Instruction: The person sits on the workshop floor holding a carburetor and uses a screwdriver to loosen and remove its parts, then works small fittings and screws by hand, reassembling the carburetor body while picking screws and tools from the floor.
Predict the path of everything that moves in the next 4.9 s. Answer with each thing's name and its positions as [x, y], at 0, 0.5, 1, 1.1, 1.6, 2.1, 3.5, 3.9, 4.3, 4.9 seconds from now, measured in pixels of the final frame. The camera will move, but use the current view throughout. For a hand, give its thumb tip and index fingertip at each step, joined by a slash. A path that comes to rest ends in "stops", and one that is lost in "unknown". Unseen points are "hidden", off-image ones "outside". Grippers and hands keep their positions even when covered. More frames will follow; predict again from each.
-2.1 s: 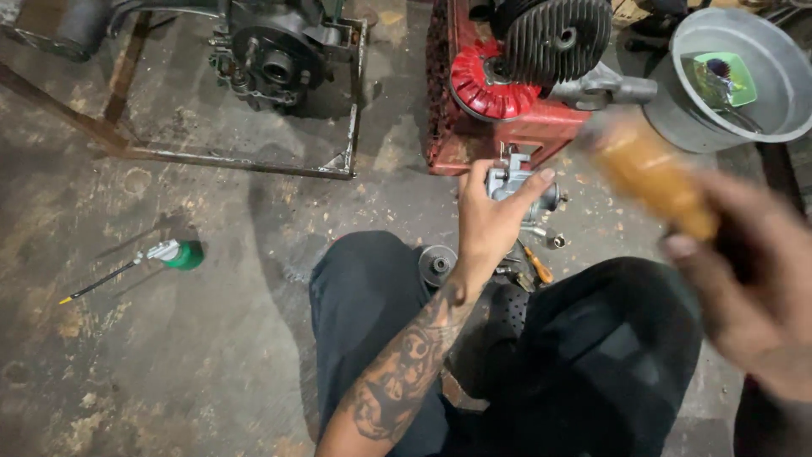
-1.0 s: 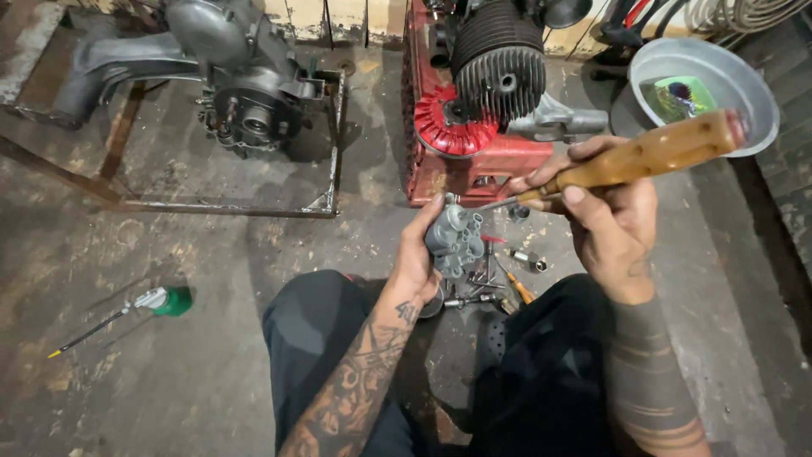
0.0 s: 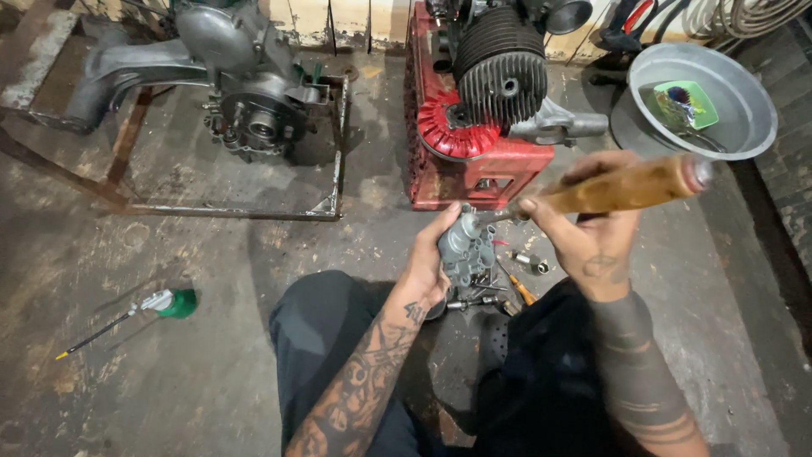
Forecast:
grey metal carburetor: [467, 248] [476, 257] [482, 259] [482, 263] [481, 258] [473, 253] [395, 220] [393, 218] [411, 219] [471, 265]
large screwdriver with amber wooden handle: [577, 198] [573, 162] [588, 169] [572, 163] [590, 174] [588, 159] [436, 309] [508, 264] [537, 254] [661, 196]
left hand: [452, 208]/[469, 225] [464, 213]/[481, 234] [470, 216]/[483, 239] [471, 217]/[482, 239] [469, 215]/[487, 237] [454, 210]/[478, 229] [349, 200]/[399, 195] [350, 199]/[399, 195] [370, 191]/[418, 193] [455, 230]/[477, 241]
right hand: [526, 200]/[555, 186] [589, 163]/[562, 117] [553, 174]/[562, 131] [583, 172]/[551, 120] [555, 180]/[568, 142] [605, 157]/[575, 135] [449, 336]/[440, 317] [501, 289]/[480, 271] [519, 275]/[516, 250] [685, 194]/[706, 152]

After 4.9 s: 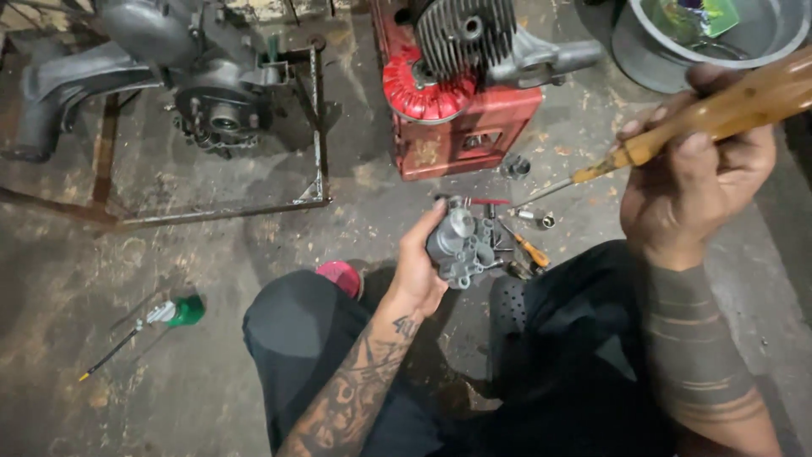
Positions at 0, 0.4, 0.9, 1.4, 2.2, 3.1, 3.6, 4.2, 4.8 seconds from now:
grey metal carburetor: [459, 244] [455, 246] [456, 247] [458, 248] [453, 250] [460, 256] [448, 250] [440, 247] [439, 248]
large screwdriver with amber wooden handle: [660, 140] [603, 160] [595, 170] [599, 168] [580, 183] [598, 197] [579, 186] [568, 176] [572, 173]
left hand: [436, 208]/[462, 217] [435, 207]/[463, 222] [434, 209]/[462, 222] [436, 211]/[463, 225] [430, 212]/[459, 224] [442, 218]/[462, 237] [430, 213]/[455, 228] [419, 208]/[448, 223] [418, 206]/[438, 217]
right hand: [687, 135]/[712, 76] [589, 182]/[622, 90] [591, 192]/[620, 113] [594, 189]/[628, 113] [526, 196]/[733, 112] [632, 182]/[686, 113] [599, 154]/[673, 92] [631, 174]/[634, 112] [622, 168]/[659, 77]

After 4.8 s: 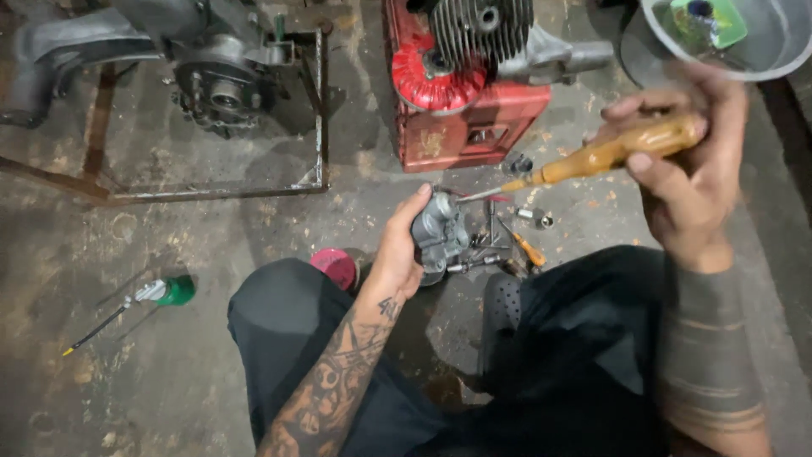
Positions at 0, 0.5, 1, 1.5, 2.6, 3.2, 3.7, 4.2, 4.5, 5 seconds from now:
grey metal carburetor: [439, 232] [451, 229] [311, 237] [281, 245] [380, 211] [412, 216] [410, 236] [469, 239] [465, 238] [470, 244]
large screwdriver with amber wooden handle: [584, 161] [681, 292] hidden hidden [723, 341] [779, 377] [676, 241] [678, 188] [680, 155] [615, 147]
left hand: [420, 188]/[440, 200] [426, 194]/[451, 197] [305, 222]/[317, 210] [274, 241]/[293, 217] [350, 197]/[393, 183] [387, 191]/[432, 185] [382, 206]/[415, 200] [438, 195]/[465, 206] [443, 197]/[472, 214] [450, 208]/[480, 223]
right hand: [637, 158]/[685, 64] [697, 296]/[682, 278] [516, 372]/[507, 338] [517, 375]/[513, 334] [762, 352]/[750, 326] [806, 389]/[785, 355] [638, 218]/[671, 205] unknown

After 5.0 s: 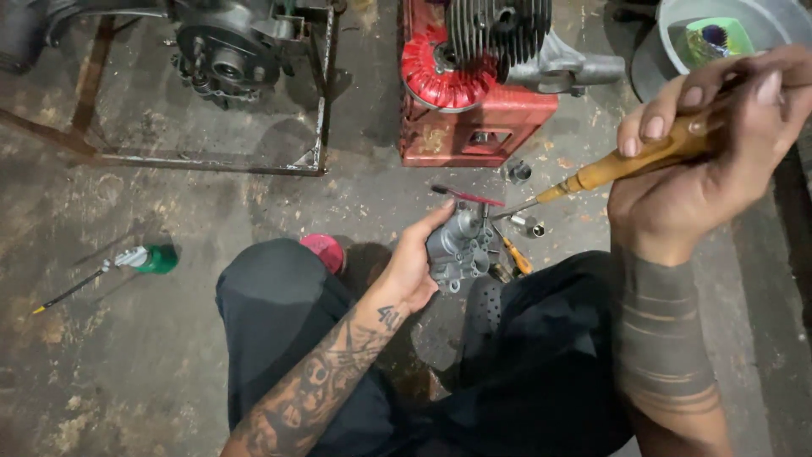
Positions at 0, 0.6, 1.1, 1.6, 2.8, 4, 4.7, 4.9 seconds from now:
grey metal carburetor: [461, 246] [460, 246] [458, 246] [447, 238] [412, 212] [413, 215] [407, 211] [409, 209]
large screwdriver with amber wooden handle: [622, 163] [616, 171] [594, 185] [602, 164] [570, 156] [577, 163] [572, 166] [570, 175]
left hand: [444, 207]/[473, 227] [446, 206]/[469, 223] [441, 203]/[465, 221] [425, 195]/[441, 203] [386, 177]/[403, 184] [400, 187]/[412, 191] [395, 184]/[401, 187] [398, 182]/[404, 184]
right hand: [769, 89]/[765, 70] [771, 113]/[754, 84] [731, 137]/[730, 117] [708, 151]/[732, 70] [640, 159]/[687, 48] [646, 153]/[660, 82] [627, 158]/[648, 88] [621, 172]/[638, 108]

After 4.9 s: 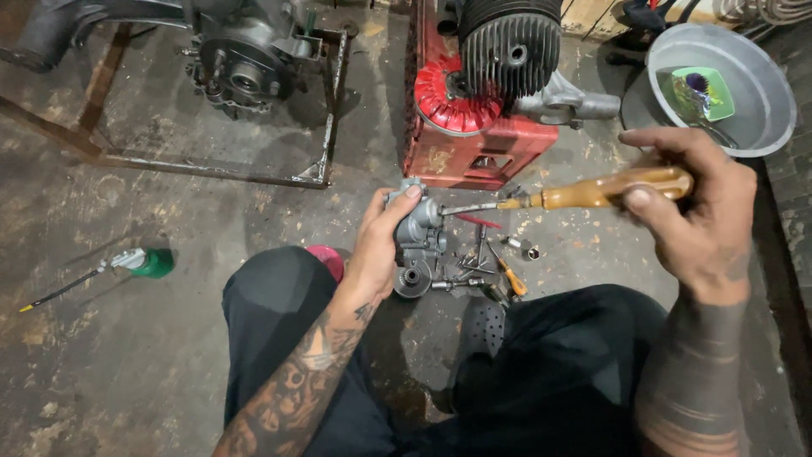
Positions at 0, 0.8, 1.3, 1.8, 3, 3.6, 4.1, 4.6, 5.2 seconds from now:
grey metal carburetor: [417, 221] [416, 217] [393, 208] [372, 226] [339, 256] [340, 255] [340, 253] [338, 255] [341, 260]
large screwdriver with amber wooden handle: [571, 196] [579, 216] [532, 233] [500, 275] [473, 293] [475, 295] [473, 295] [471, 295] [476, 303]
left hand: [409, 194]/[414, 197] [412, 198]/[413, 193] [391, 184]/[390, 185] [376, 214]/[370, 202] [349, 246]/[341, 236] [350, 245]/[342, 234] [351, 244]/[341, 232] [353, 247]/[339, 236] [356, 253]/[343, 243]
right hand: [618, 195]/[633, 139] [631, 210]/[625, 188] [563, 256]/[550, 208] [537, 297]/[504, 261] [500, 316]/[468, 285] [506, 318]/[471, 286] [506, 316]/[471, 285] [500, 319]/[470, 288] [494, 323]/[467, 295]

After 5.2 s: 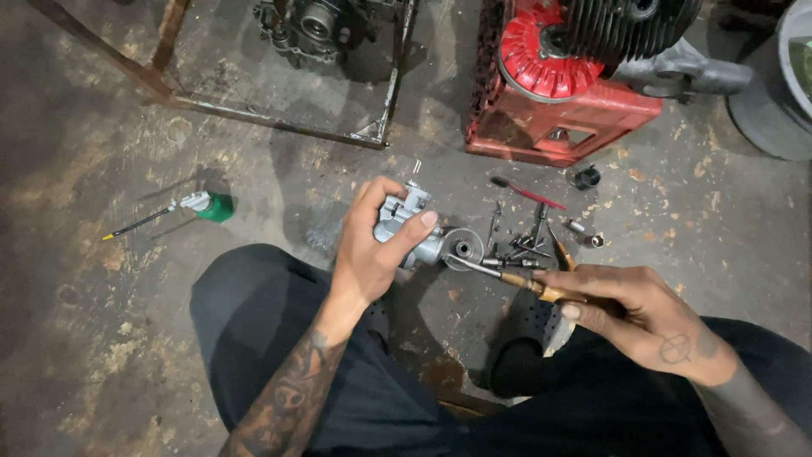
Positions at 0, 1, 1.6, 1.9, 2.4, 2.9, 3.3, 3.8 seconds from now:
grey metal carburetor: [409, 227] [342, 281] [224, 272] [357, 185] [432, 170] [449, 179] [456, 175] [465, 170]
large screwdriver with amber wooden handle: [543, 289] outside [729, 438] [650, 336] [570, 231] [552, 211] [557, 210] [561, 213]
left hand: [428, 222]/[410, 208] [267, 312]/[328, 222] [131, 275]/[209, 228] [329, 147]/[366, 150] [451, 142]/[442, 154] [475, 162]/[456, 172] [475, 149]/[448, 164] [481, 157]/[462, 149]
right hand: [568, 316]/[541, 282] outside [787, 446]/[809, 444] [666, 388]/[680, 384] [571, 244]/[578, 236] [549, 227]/[556, 214] [543, 226]/[552, 209] [519, 229]/[523, 226]

